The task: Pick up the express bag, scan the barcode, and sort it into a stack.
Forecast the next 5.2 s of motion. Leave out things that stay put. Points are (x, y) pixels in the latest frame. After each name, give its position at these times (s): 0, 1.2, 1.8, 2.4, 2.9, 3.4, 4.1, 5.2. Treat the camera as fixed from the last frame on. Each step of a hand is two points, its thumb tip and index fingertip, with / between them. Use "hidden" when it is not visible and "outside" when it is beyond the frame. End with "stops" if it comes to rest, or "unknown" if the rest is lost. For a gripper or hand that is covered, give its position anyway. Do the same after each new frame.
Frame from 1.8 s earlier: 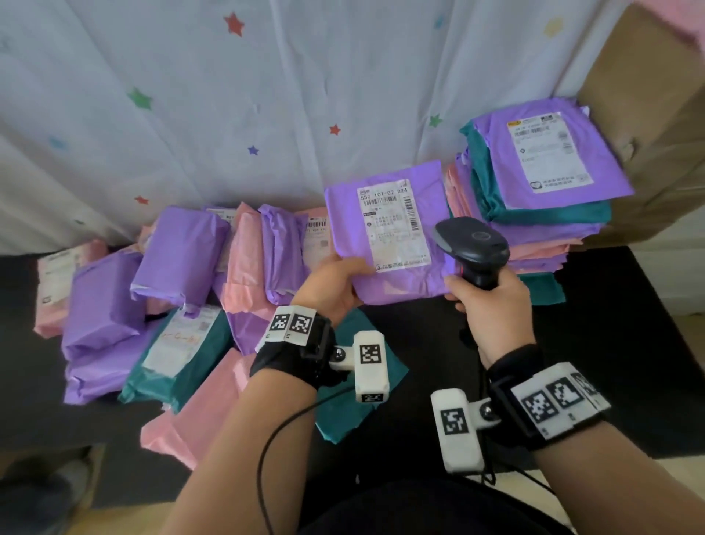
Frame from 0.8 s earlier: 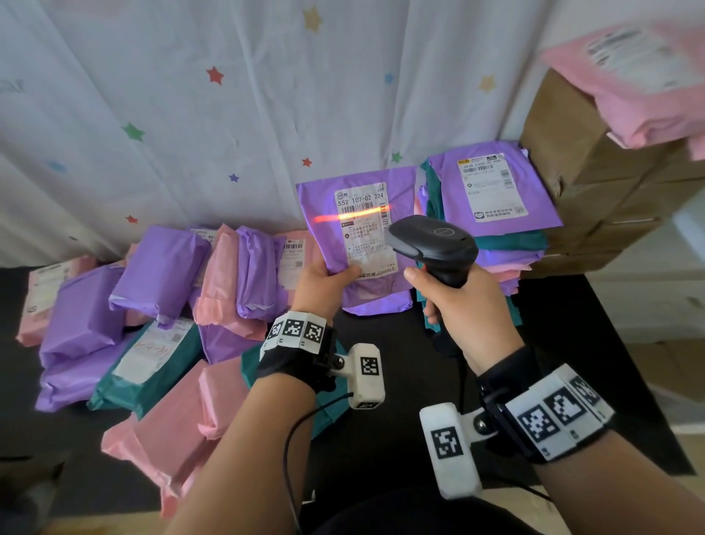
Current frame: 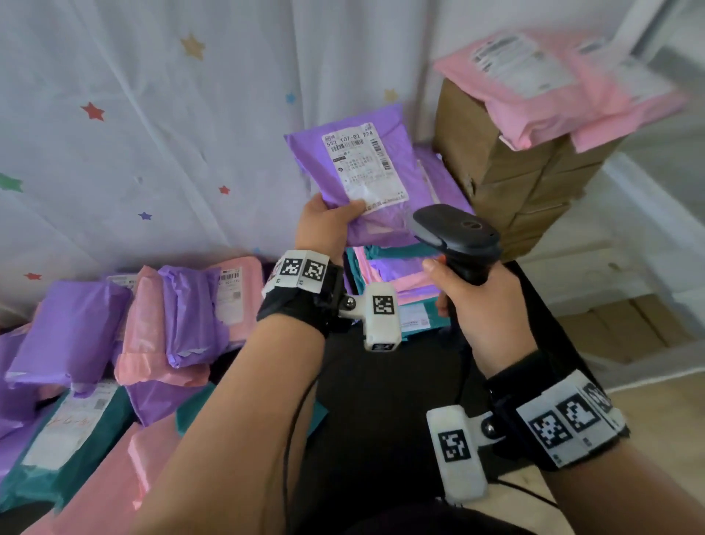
black barcode scanner: (459, 236) (393, 296) (387, 298) (367, 272) (351, 269) (349, 276) (444, 251) (447, 274)
flat purple mailer bag: (360, 174) (414, 183) stops
flat purple mailer bag: (312, 333) (312, 333) (310, 279) (271, 276) (259, 277) (273, 280) (351, 192) (417, 187)
left hand: (361, 212)/(355, 201) (300, 319)/(285, 314) (307, 306)/(303, 304) (298, 301)/(291, 284) (293, 304)/(276, 292) (295, 308)/(281, 299) (350, 223)/(338, 217) (331, 299)/(322, 282)
right hand: (428, 262)/(436, 264) (379, 318)/(389, 317) (373, 324)/(385, 321) (347, 307)/(358, 301) (329, 300)/(342, 297) (328, 311)/(343, 313) (413, 286)/(427, 271) (424, 302)/(432, 294)

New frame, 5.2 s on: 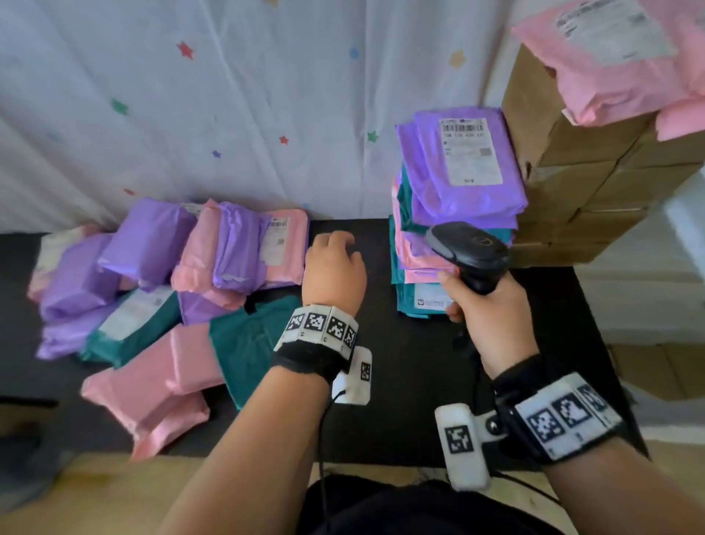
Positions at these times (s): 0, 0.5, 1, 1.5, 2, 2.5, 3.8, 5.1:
black barcode scanner: (471, 250) (348, 302) (343, 305) (390, 266) (374, 267) (434, 252) (375, 259) (451, 247)
flat teal mailer bag: (256, 342) (256, 342) (262, 331) (296, 248) (302, 302) (352, 251) (314, 221) (460, 160)
left hand: (353, 253)/(349, 236) (257, 404)/(268, 348) (245, 349)/(261, 335) (234, 264)/(238, 250) (259, 243)/(274, 215) (309, 300)/(310, 287) (273, 267)/(265, 244) (339, 245)/(334, 225)
right hand: (441, 273)/(453, 268) (327, 326)/(338, 326) (319, 328)/(332, 326) (353, 282)/(366, 283) (350, 298)/(359, 288) (393, 271)/(403, 265) (346, 283)/(352, 288) (419, 270)/(428, 267)

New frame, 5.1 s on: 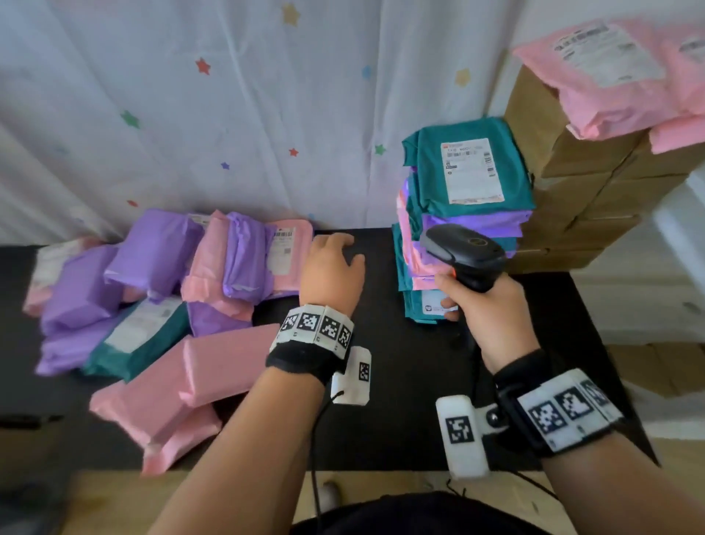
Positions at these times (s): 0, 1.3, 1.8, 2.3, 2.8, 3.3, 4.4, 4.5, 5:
black barcode scanner: (467, 253) (385, 276) (412, 254) (372, 248) (381, 239) (368, 242) (376, 253) (387, 261) (420, 277)
small pink mailer parcel: (229, 362) (333, 270) (356, 268) (302, 278) (322, 257) (317, 254) (336, 254) (345, 253) (374, 242)
left hand: (357, 253)/(350, 234) (294, 272)/(320, 286) (351, 302)/(339, 261) (272, 239)/(273, 234) (291, 231)/(298, 237) (306, 276)/(296, 254) (324, 272)/(318, 272) (333, 268)/(329, 272) (359, 257)/(358, 259)
right hand: (436, 275)/(445, 272) (354, 292)/(364, 284) (387, 276)/(395, 267) (346, 268)/(351, 260) (344, 252)/(362, 244) (342, 258)/(350, 256) (353, 266)/(360, 266) (364, 273)/(373, 272) (401, 290)/(409, 290)

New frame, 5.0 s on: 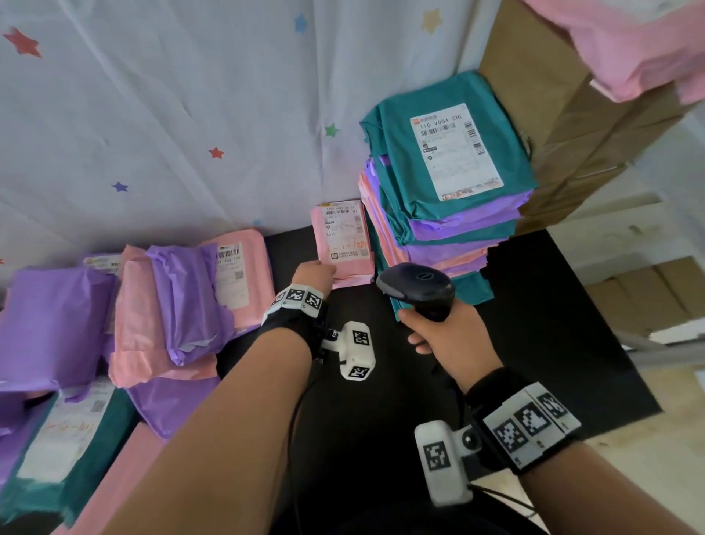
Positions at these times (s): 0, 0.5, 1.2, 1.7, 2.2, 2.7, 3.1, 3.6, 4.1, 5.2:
black barcode scanner: (418, 288) (367, 305) (227, 416) (290, 372) (353, 341) (387, 293) (360, 293) (334, 272) (372, 258) (343, 286)
small pink mailer parcel: (343, 240) (326, 263) stops
pink mailer parcel: (123, 474) (123, 474) (153, 465) (224, 437) (292, 343) (335, 317) (280, 297) (272, 304) (277, 275) (273, 265)
left hand: (332, 268)/(329, 267) (286, 358)/(284, 343) (144, 527)/(116, 482) (215, 492)/(184, 440) (262, 369)/(282, 368) (312, 324)/(319, 333) (270, 319)/(269, 310) (213, 290)/(187, 268) (239, 310)/(240, 299) (269, 318)/(262, 296)
right hand: (400, 309)/(407, 305) (352, 333)/(360, 328) (215, 453)/(227, 440) (266, 403)/(283, 384) (326, 363)/(336, 352) (369, 332)/(373, 314) (332, 320)/(341, 305) (312, 312)/(315, 298) (340, 283)/(354, 276) (314, 313)/(326, 315)

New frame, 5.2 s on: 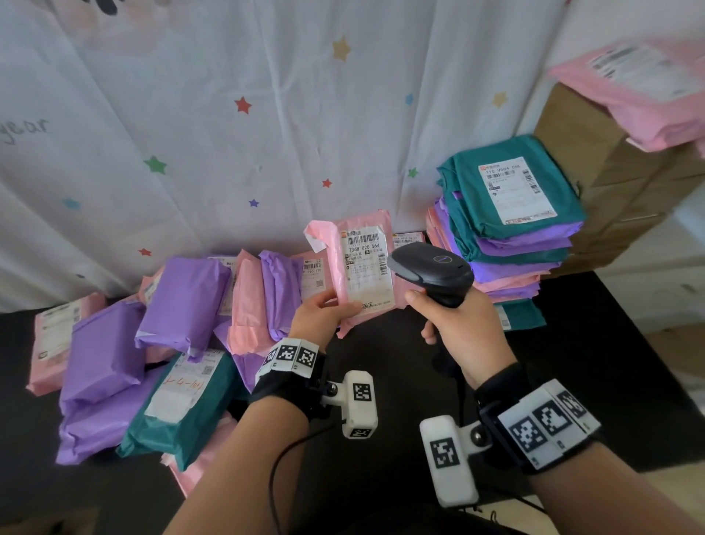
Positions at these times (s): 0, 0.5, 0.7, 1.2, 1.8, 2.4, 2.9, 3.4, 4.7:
black barcode scanner: (434, 271) (470, 274) (476, 273) (448, 269) (292, 314) (270, 322) (273, 307) (364, 262) (392, 264)
pink mailer parcel: (361, 268) (399, 245) (409, 244) (400, 238) stops
bulky teal mailer parcel: (178, 403) (178, 403) (178, 403) (178, 403) (194, 383) (179, 398) (176, 360) (314, 309) (303, 245)
left hand: (359, 306)/(351, 291) (387, 266)/(382, 277) (398, 263)/(393, 276) (372, 278)/(365, 265) (206, 404)/(162, 381) (181, 410)/(145, 391) (167, 373)/(132, 338) (306, 299)/(297, 295) (314, 277)/(285, 254)
right hand: (410, 290)/(417, 295) (452, 303)/(462, 290) (461, 300)/(468, 289) (434, 295)/(444, 288) (282, 348)/(293, 338) (263, 354)/(271, 343) (260, 335)/(267, 328) (339, 286)/(346, 268) (374, 292)/(379, 291)

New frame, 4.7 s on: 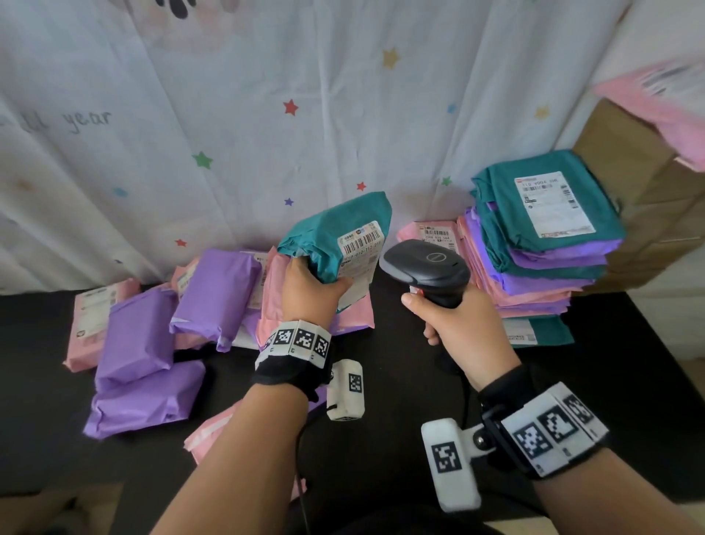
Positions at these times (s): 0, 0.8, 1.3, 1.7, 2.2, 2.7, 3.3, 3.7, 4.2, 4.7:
black barcode scanner: (428, 268) (433, 267) (433, 267) (453, 255) (468, 262) (519, 261) (534, 264) (527, 266) (422, 281) (347, 293)
bulky teal mailer parcel: (339, 245) (341, 245) (327, 246) (386, 278) (410, 298) (422, 294) (449, 229) (448, 230) (440, 231) (440, 231)
left hand: (348, 276)/(321, 252) (345, 275)/(319, 253) (335, 275)/(308, 254) (368, 302)/(364, 262) (394, 321)/(396, 222) (421, 306)/(398, 281) (440, 218)/(428, 238) (432, 210)/(410, 231) (300, 288)/(300, 271) (236, 315)/(201, 287)
right hand: (410, 294)/(413, 294) (413, 294)/(420, 303) (413, 295)/(422, 306) (428, 280)/(433, 273) (444, 281)/(443, 266) (490, 274)/(490, 263) (507, 280)/(512, 268) (501, 283)/(505, 274) (402, 299)/(409, 304) (328, 315)/(339, 314)

